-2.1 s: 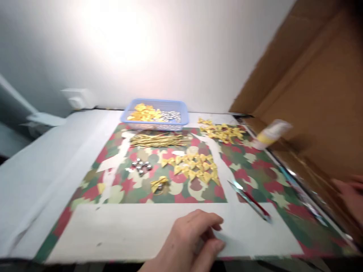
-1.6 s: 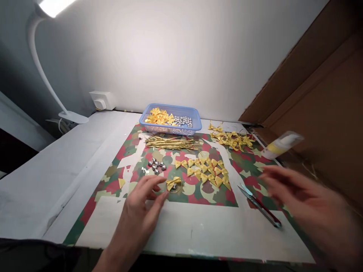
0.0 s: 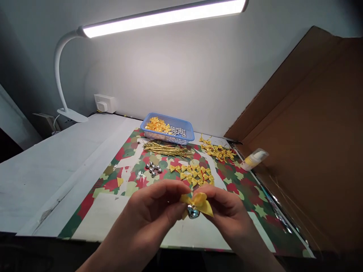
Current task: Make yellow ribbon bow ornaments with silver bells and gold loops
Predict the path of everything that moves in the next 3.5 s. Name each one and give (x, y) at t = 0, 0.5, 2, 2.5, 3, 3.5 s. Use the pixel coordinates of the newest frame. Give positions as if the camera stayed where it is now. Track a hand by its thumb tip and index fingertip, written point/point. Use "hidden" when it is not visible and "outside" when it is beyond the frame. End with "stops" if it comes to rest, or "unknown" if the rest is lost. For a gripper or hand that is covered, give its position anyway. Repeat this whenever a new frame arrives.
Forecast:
yellow ribbon bow with silver bell: (196, 205) (203, 205) (214, 181) (211, 172) (205, 168) (203, 170)
left hand: (189, 203)/(192, 188) (188, 201)/(208, 201) (229, 185)/(218, 160) (221, 174)/(209, 156) (218, 172)/(207, 160) (210, 155)/(209, 164)
right hand: (197, 205)/(194, 203) (218, 207)/(202, 192) (223, 161)/(220, 159) (224, 166)/(215, 165) (210, 159)/(209, 172) (210, 154)/(208, 170)

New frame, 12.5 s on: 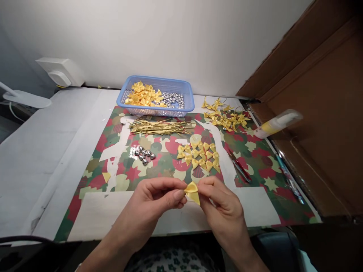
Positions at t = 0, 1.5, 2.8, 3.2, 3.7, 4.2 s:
yellow ribbon bow: (192, 193) (194, 195) (198, 205) (197, 206) (196, 208) (200, 215)
left hand: (186, 190)/(189, 188) (189, 192)/(194, 189) (193, 199)/(200, 191) (192, 201)/(200, 195) (192, 203)/(199, 197) (194, 207)/(206, 209)
right hand: (199, 189)/(188, 191) (202, 190)/(190, 192) (202, 196)/(187, 199) (203, 201)/(188, 200) (202, 200)/(189, 202) (202, 204)/(193, 209)

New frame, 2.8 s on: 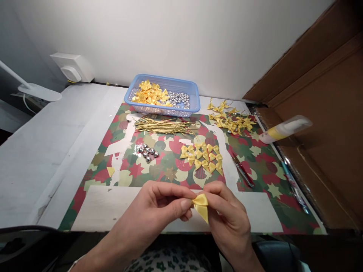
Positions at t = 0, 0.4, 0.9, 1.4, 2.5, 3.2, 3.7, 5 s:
yellow ribbon bow: (200, 205) (199, 206) (199, 208) (203, 215) (203, 218) (200, 210) (194, 199) (169, 170)
needle with yellow thread: hidden hidden hidden hidden hidden hidden (193, 212) (207, 236)
left hand: (196, 199)/(203, 191) (195, 200)/(203, 195) (195, 202)/(202, 198) (197, 206)/(209, 209) (200, 208)/(195, 210) (200, 201)/(195, 208) (193, 198)/(189, 204) (165, 169)/(166, 172)
right hand: (205, 197)/(190, 198) (205, 202)/(191, 199) (204, 200)/(192, 201) (204, 204)/(195, 209) (206, 205)/(192, 206) (207, 200)/(203, 190) (211, 205)/(202, 209) (212, 207)/(208, 198)

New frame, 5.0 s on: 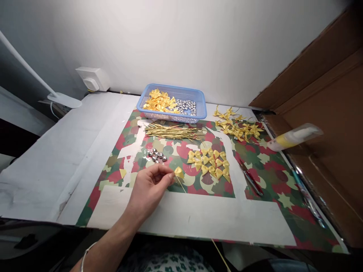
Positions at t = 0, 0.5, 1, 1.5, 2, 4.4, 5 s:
yellow ribbon bow: (178, 174) (182, 182) (182, 182) (182, 182) (182, 182) (180, 177) (189, 185)
small silver bell: hidden hidden hidden (185, 197) (190, 201) (180, 183) hidden
needle with yellow thread: (214, 243) (208, 232) (200, 217) (194, 204) (195, 204) hidden (197, 197)
left hand: (174, 173)/(175, 176) (167, 173)/(172, 173) (159, 166)/(165, 166) (186, 202)/(183, 176) (189, 204)/(189, 180) (174, 178)/(177, 181) (189, 187)/(193, 184)

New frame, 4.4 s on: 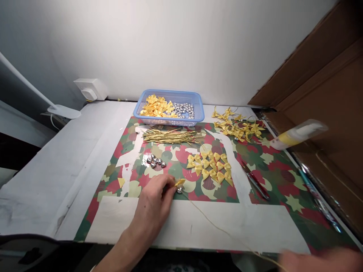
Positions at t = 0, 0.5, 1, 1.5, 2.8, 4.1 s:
yellow ribbon bow: (179, 184) (188, 193) (189, 197) stops
left hand: (173, 184)/(177, 188) (188, 195)/(191, 192) (189, 197)/(194, 198) (183, 203)/(189, 202) (178, 204)/(191, 206) (189, 198)/(191, 203)

